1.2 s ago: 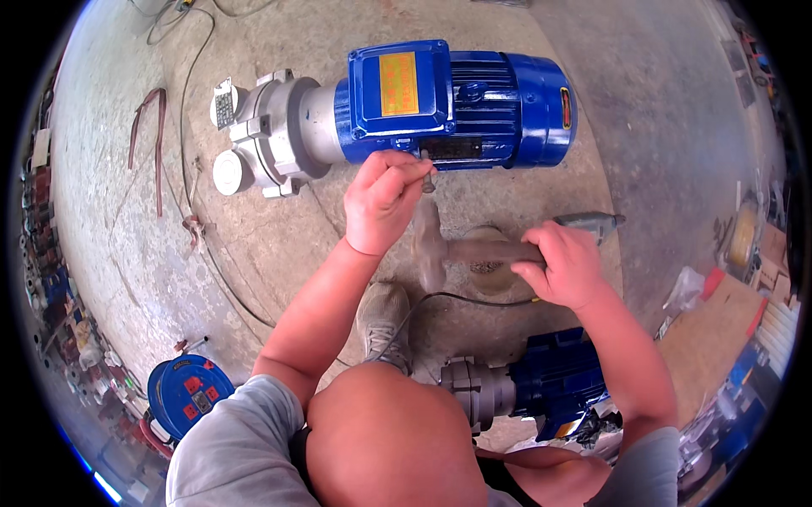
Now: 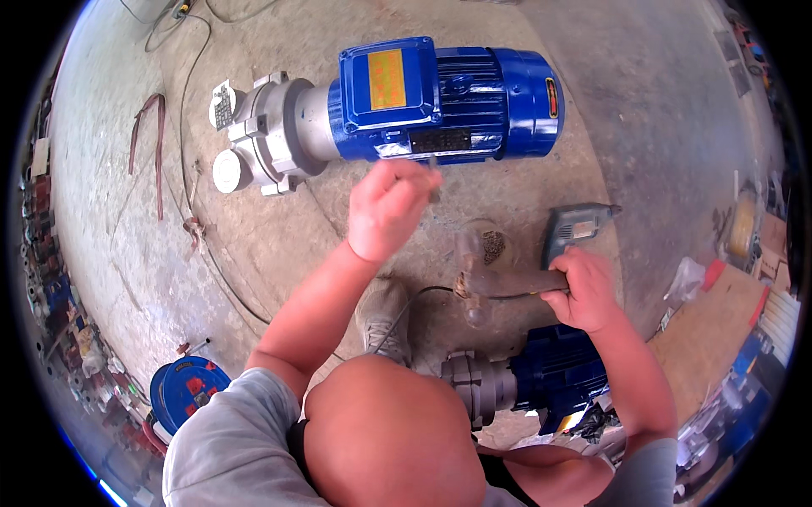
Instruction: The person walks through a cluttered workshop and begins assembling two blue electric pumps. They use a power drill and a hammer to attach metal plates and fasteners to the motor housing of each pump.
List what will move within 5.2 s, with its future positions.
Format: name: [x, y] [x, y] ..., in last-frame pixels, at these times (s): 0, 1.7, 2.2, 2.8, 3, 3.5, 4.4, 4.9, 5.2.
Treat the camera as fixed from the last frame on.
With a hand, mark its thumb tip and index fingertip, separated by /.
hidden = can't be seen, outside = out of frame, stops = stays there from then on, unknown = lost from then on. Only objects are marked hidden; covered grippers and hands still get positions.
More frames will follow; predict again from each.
hammer: [501, 281] [493, 225] [492, 255] [516, 253] [586, 308] [656, 422] [450, 468] [461, 435] [461, 436]
small metal punch: [434, 181] [467, 157] [466, 161] [463, 159] [494, 210] hidden hidden hidden hidden
plastic cup of rivets: [488, 247] [488, 247] [488, 247] [488, 247] [488, 247] [482, 247] [534, 259] [573, 464] [545, 424]
left hand: [417, 184]/[434, 178] [455, 159]/[465, 154] [456, 161]/[465, 156] [465, 160]/[464, 156] [480, 211]/[489, 210] [470, 262]/[484, 257] [509, 296]/[504, 271] [560, 484]/[572, 480] [538, 434]/[542, 427]
right hand: [533, 295]/[554, 268] [528, 253]/[552, 233] [526, 266]/[548, 243] [551, 279]/[571, 259] [609, 330]/[629, 315] [643, 450]/[643, 448] [440, 492]/[432, 491] [451, 441]/[464, 443] [529, 394]/[533, 387]

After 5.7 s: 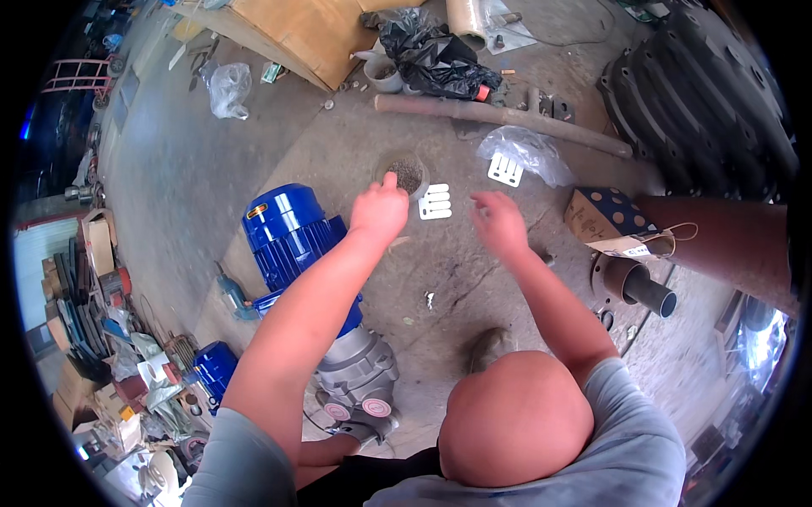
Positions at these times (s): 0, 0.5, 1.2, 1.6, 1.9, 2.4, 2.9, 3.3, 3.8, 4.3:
white label sheet: [435, 202] [476, 183] [510, 174] stops
black metal nameplate: [268, 456] [268, 456] [268, 456] [268, 456] [268, 456] [268, 456] [269, 444] [285, 434] hidden hidden
left hand: [391, 205]/[389, 204] [383, 189]/[382, 188] [425, 233]/[426, 210] [383, 444]/[381, 419] outside/[369, 500] [302, 478]/[317, 484] [270, 441]/[272, 447] [278, 433]/[279, 432] [231, 467]/[229, 459] [348, 420]/[346, 417]
right hand: [470, 215]/[477, 192] [475, 205]/[490, 177] [418, 174]/[413, 173] [402, 154]/[397, 144] [419, 242]/[414, 231] [486, 333]/[485, 341] [411, 377]/[416, 376] [518, 360]/[519, 357] [638, 296]/[636, 289] [426, 386]/[448, 373]

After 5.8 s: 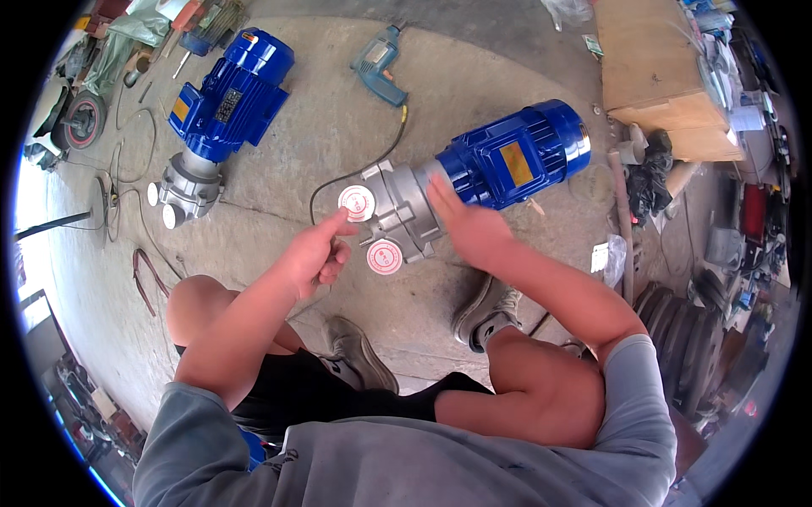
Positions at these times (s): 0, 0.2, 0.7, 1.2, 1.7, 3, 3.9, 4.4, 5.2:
black metal nameplate: hidden hidden hidden hidden hidden hidden [573, 245] [550, 210] [542, 189]
teal corded power drill: [377, 63] [377, 63] [377, 63] [388, 58] [365, 12] [556, 265] [583, 250] stops
left hand: [341, 208]/[356, 236] [354, 223]/[368, 245] [397, 313]/[392, 301] [392, 358]/[360, 338] [325, 200]/[269, 154] [471, 302]/[477, 308] [530, 239]/[526, 231] [517, 212]/[511, 203] [517, 211]/[505, 190]
right hand: [460, 239]/[442, 215] [479, 302]/[475, 299] [388, 119]/[399, 100] [387, 97]/[408, 74] [381, 62]/[381, 45] [541, 297]/[561, 283] [560, 253]/[557, 241] [548, 205]/[550, 196] [541, 188]/[540, 175]

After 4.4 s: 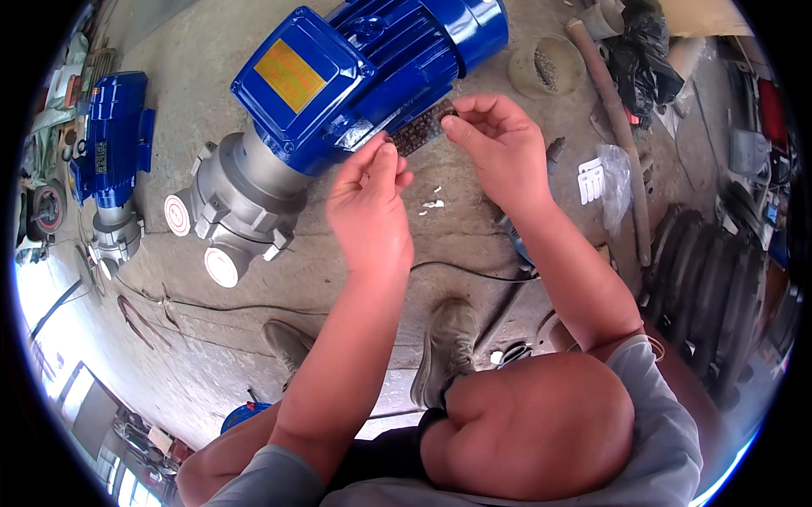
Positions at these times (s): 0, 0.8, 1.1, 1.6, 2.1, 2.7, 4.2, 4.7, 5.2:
black metal nameplate: [420, 129] [394, 102] stops
teal corded power drill: [518, 228] [518, 228] [518, 228] [518, 228] [518, 228] [518, 228] [518, 186] [497, 185] [498, 179]
left hand: [389, 148]/[383, 135] [383, 146]/[360, 120] [386, 148]/[359, 120] [388, 151]/[361, 120] [403, 179]/[376, 134] [424, 157]/[413, 95] [433, 156]/[409, 97] [427, 152]/[410, 96] [427, 149]/[409, 95]
right hand: [447, 121]/[451, 105] [428, 97]/[424, 77] [426, 96]/[423, 76] [422, 95]/[420, 74] [410, 91]/[415, 76] [421, 95]/[426, 79] [526, 265]/[533, 243] [512, 262]/[516, 237] [514, 259]/[517, 233]

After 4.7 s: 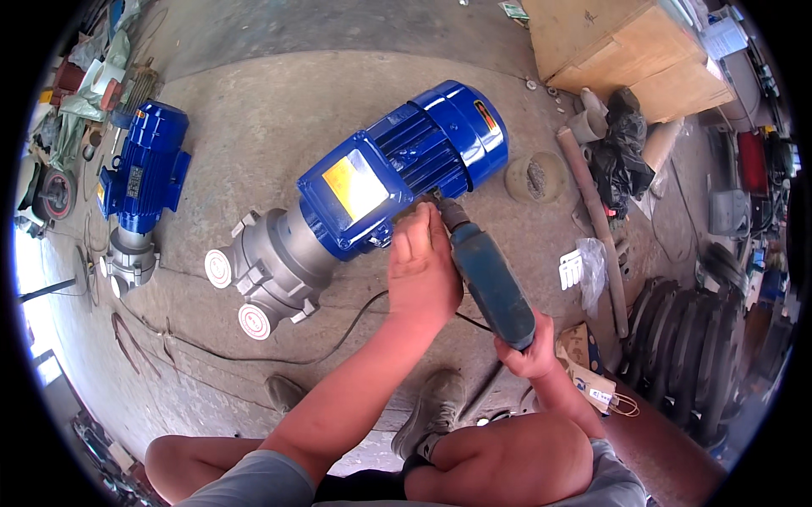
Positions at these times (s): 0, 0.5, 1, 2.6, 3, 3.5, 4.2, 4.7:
teal corded power drill: [490, 279] [490, 275] [493, 274] [495, 272] [494, 270] [497, 273] [493, 272] [540, 284]
right hand: [498, 338]/[502, 318] [500, 336]/[503, 316] [503, 336]/[509, 332] [505, 342]/[504, 335] [504, 339]/[503, 331] [510, 346]/[507, 307] [507, 343]/[507, 341] [519, 344]/[543, 308]

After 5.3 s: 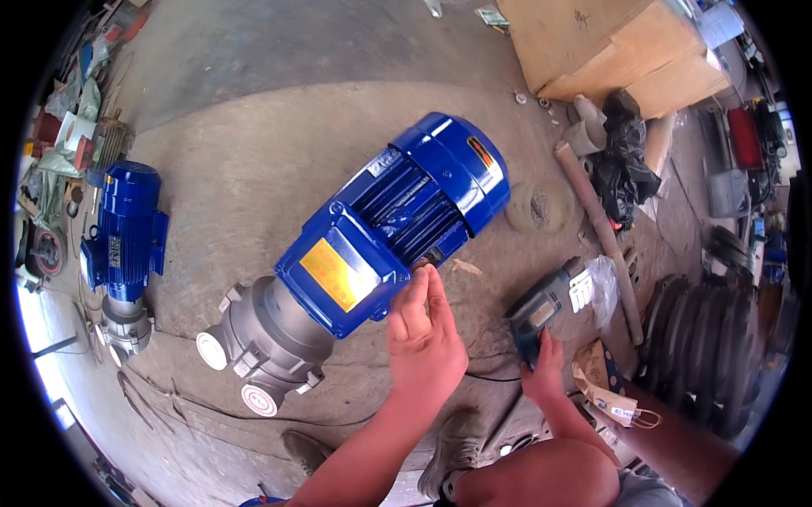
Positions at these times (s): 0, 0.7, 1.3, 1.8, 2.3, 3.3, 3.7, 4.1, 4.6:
teal corded power drill: [539, 308] [558, 318] stops
tiny metal rivet: hidden hidden hidden [553, 288] [442, 267] [434, 247] stops
right hand: [528, 366]/[547, 329] [536, 211]/[530, 207] [539, 208]/[542, 206] [559, 287]/[555, 281] [455, 267]/[457, 259] [444, 253]/[444, 246] stops

